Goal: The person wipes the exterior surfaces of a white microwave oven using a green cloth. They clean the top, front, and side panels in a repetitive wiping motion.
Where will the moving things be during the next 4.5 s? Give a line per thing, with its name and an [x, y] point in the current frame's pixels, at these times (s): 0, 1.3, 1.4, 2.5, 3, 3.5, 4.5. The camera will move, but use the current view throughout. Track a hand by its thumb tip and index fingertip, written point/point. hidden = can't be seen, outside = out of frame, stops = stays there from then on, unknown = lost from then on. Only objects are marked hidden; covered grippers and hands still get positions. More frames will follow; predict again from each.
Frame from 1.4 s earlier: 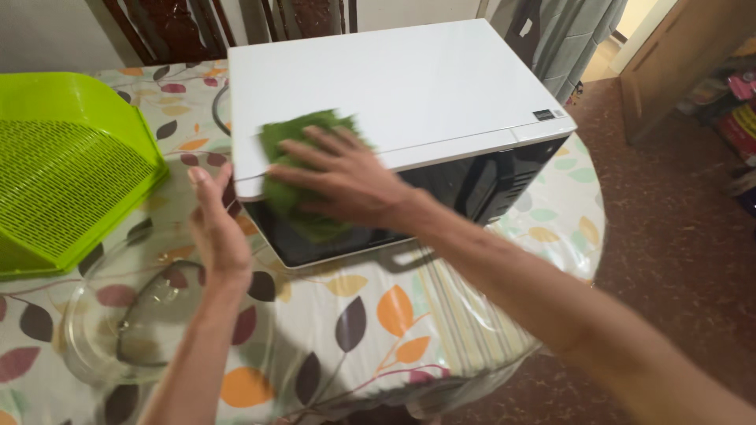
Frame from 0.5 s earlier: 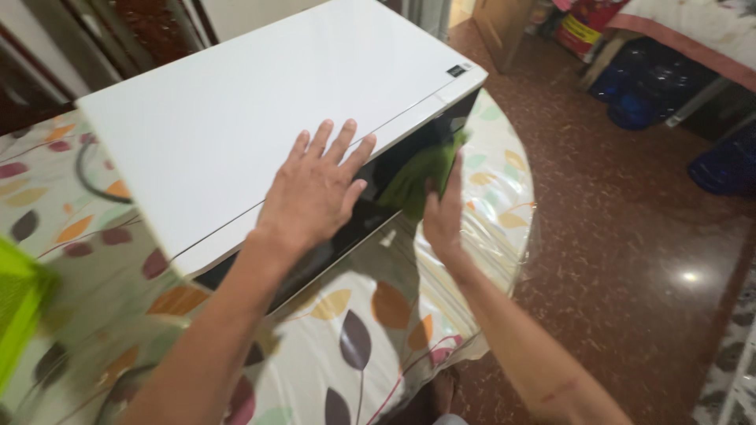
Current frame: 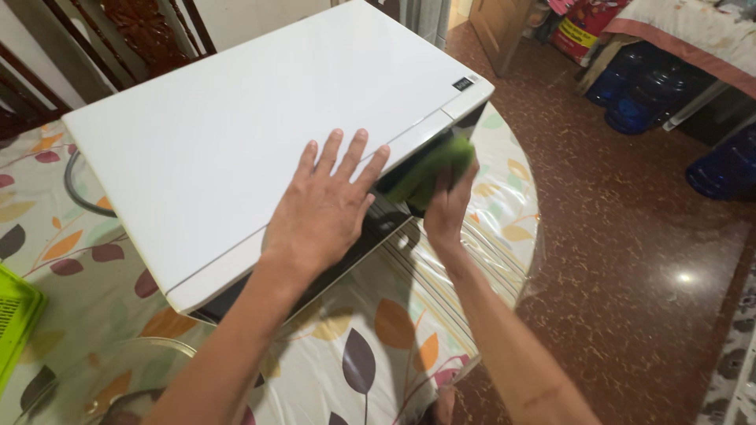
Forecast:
green cloth: [439, 168] [482, 151] [470, 188] [395, 150] [382, 168] [418, 154] [328, 186]
left hand: [370, 198]/[382, 146] [368, 201]/[381, 147] [369, 202]/[381, 149] [214, 206]/[227, 184] [267, 196]/[235, 160] [435, 164]/[415, 151] [350, 205]/[301, 173]
right hand: [445, 166]/[463, 146] [478, 132]/[463, 136] [455, 154]/[448, 159] [362, 175]/[360, 115] [366, 205]/[343, 149] [431, 158]/[398, 113] [358, 148]/[325, 131]

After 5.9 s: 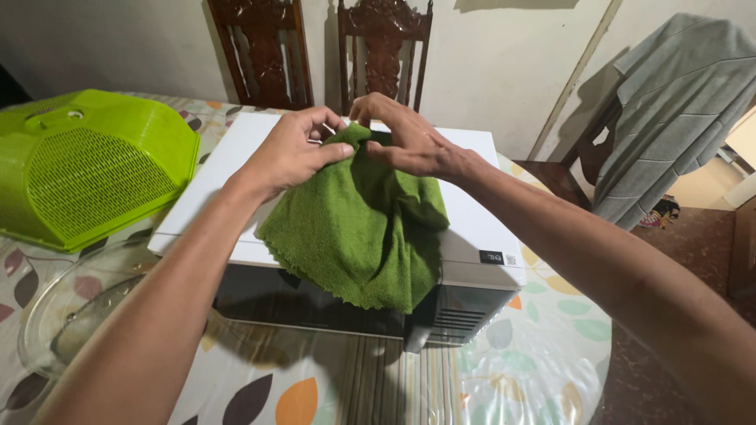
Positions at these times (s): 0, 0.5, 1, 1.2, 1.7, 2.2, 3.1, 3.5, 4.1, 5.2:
green cloth: [358, 224] [334, 107] [306, 183] [317, 180] [311, 181] [313, 182] [358, 195] [384, 206] [441, 197] [458, 212]
left hand: [352, 150]/[347, 137] [265, 70]/[254, 59] [252, 188]/[262, 176] [259, 163]/[260, 155] [243, 182]/[219, 153] [289, 201]/[303, 182] [376, 194]/[372, 161] [419, 214]/[404, 174] [481, 204]/[464, 168] [503, 222]/[489, 178]
right hand: [367, 150]/[358, 119] [405, 49]/[402, 30] [386, 184]/[386, 162] [391, 154]/[396, 115] [381, 157]/[392, 120] [335, 226]/[330, 201] [421, 153]/[418, 133] [478, 148]/[473, 128] [516, 179]/[503, 160] [560, 235]/[558, 204]

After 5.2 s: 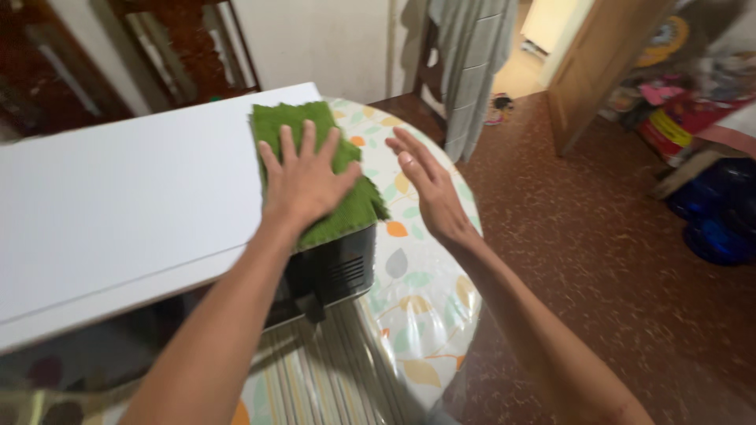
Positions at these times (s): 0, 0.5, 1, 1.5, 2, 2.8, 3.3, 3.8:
green cloth: [314, 174] [331, 202] [290, 136] [355, 204] [296, 135] [203, 268] outside [36, 392]
left hand: [358, 167]/[332, 127] [371, 191]/[347, 152] [322, 139]/[310, 97] [384, 208]/[366, 154] [323, 141]/[309, 92] [231, 270]/[183, 247] [17, 343]/outside outside
right hand: [403, 160]/[397, 130] [424, 161]/[408, 131] [428, 147]/[407, 123] [392, 132]/[367, 109] [400, 128]/[378, 102] [294, 180]/[248, 147] [160, 252]/[120, 210] [108, 283]/[86, 233]

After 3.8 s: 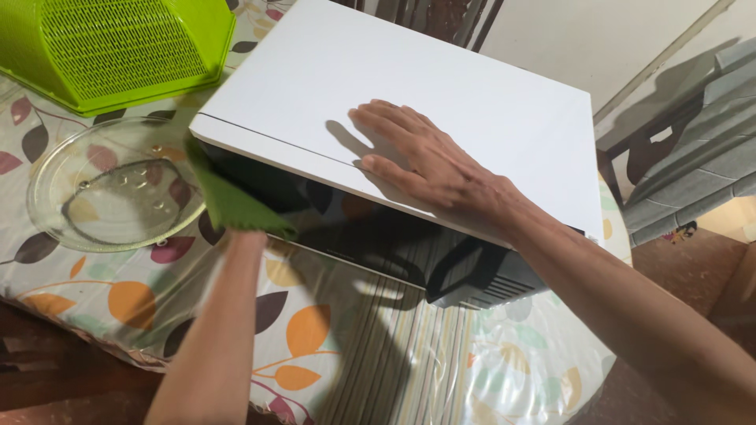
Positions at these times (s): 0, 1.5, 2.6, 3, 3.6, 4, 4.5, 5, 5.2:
green cloth: [230, 198] [327, 208] [329, 238] [285, 219] [293, 207] [282, 204] [223, 164] [321, 201] [239, 150]
left hand: [208, 153]/[190, 146] [385, 219]/[326, 204] [359, 213]/[290, 220] [253, 165]/[199, 169] [324, 196]/[258, 198] [305, 188]/[247, 193] [253, 129]/[172, 143] [351, 165]/[267, 183] [263, 128]/[205, 112]
right hand: [370, 169]/[360, 118] [389, 169]/[367, 119] [440, 193]/[404, 145] [437, 187]/[402, 138] [468, 180]/[432, 133] [492, 152]/[468, 110] [499, 152]/[476, 103] [498, 153]/[478, 103] [494, 149]/[472, 100]

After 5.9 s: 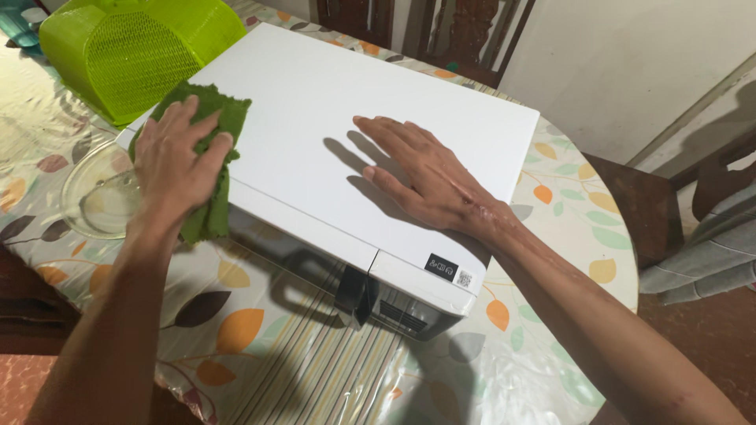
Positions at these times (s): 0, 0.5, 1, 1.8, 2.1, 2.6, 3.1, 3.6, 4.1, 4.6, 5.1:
green cloth: [195, 148] [313, 200] [368, 257] [412, 291] [483, 207] [490, 228] [489, 159] [486, 155] [501, 155] [502, 187] [503, 157]
left hand: [229, 138]/[219, 111] [363, 193]/[356, 163] [363, 184]/[369, 174] [416, 242]/[418, 211] [485, 228]/[465, 188] [513, 191]/[479, 161] [522, 212]/[484, 161] [548, 195]/[506, 139] [543, 196]/[499, 153] [533, 167]/[484, 136] [511, 143]/[448, 135]
right hand: [371, 174]/[364, 123] [377, 166]/[367, 119] [396, 213]/[404, 145] [439, 294]/[438, 238] [497, 187]/[497, 151] [510, 220]/[515, 174] [520, 128]/[534, 100] [529, 140]/[498, 138] [507, 118]/[481, 123] [484, 173]/[465, 180] [499, 140]/[470, 132]

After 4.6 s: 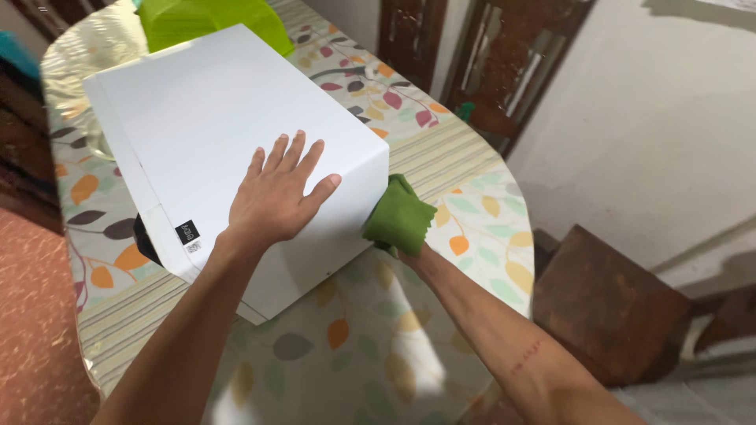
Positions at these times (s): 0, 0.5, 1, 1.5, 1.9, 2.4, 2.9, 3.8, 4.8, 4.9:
green cloth: [399, 216] [387, 181] [380, 168] [391, 170] [337, 152] [296, 120] [263, 90] [281, 98] [324, 159] [320, 160]
left hand: [334, 181]/[315, 141] [344, 157]/[299, 134] [335, 148]/[286, 131] [314, 145]/[269, 136] [304, 148]/[267, 136] [315, 134]/[273, 136] [305, 108]/[254, 117] [292, 86]/[232, 103] [318, 148]/[270, 136] [306, 156]/[264, 143]
right hand: [376, 193]/[370, 197] [375, 160]/[365, 148] [370, 147]/[353, 128] [367, 172]/[352, 133] [327, 168]/[298, 135] [292, 130]/[263, 103] [242, 89]/[231, 34] [275, 113]/[245, 84] [314, 186]/[259, 156] [306, 190]/[252, 152]

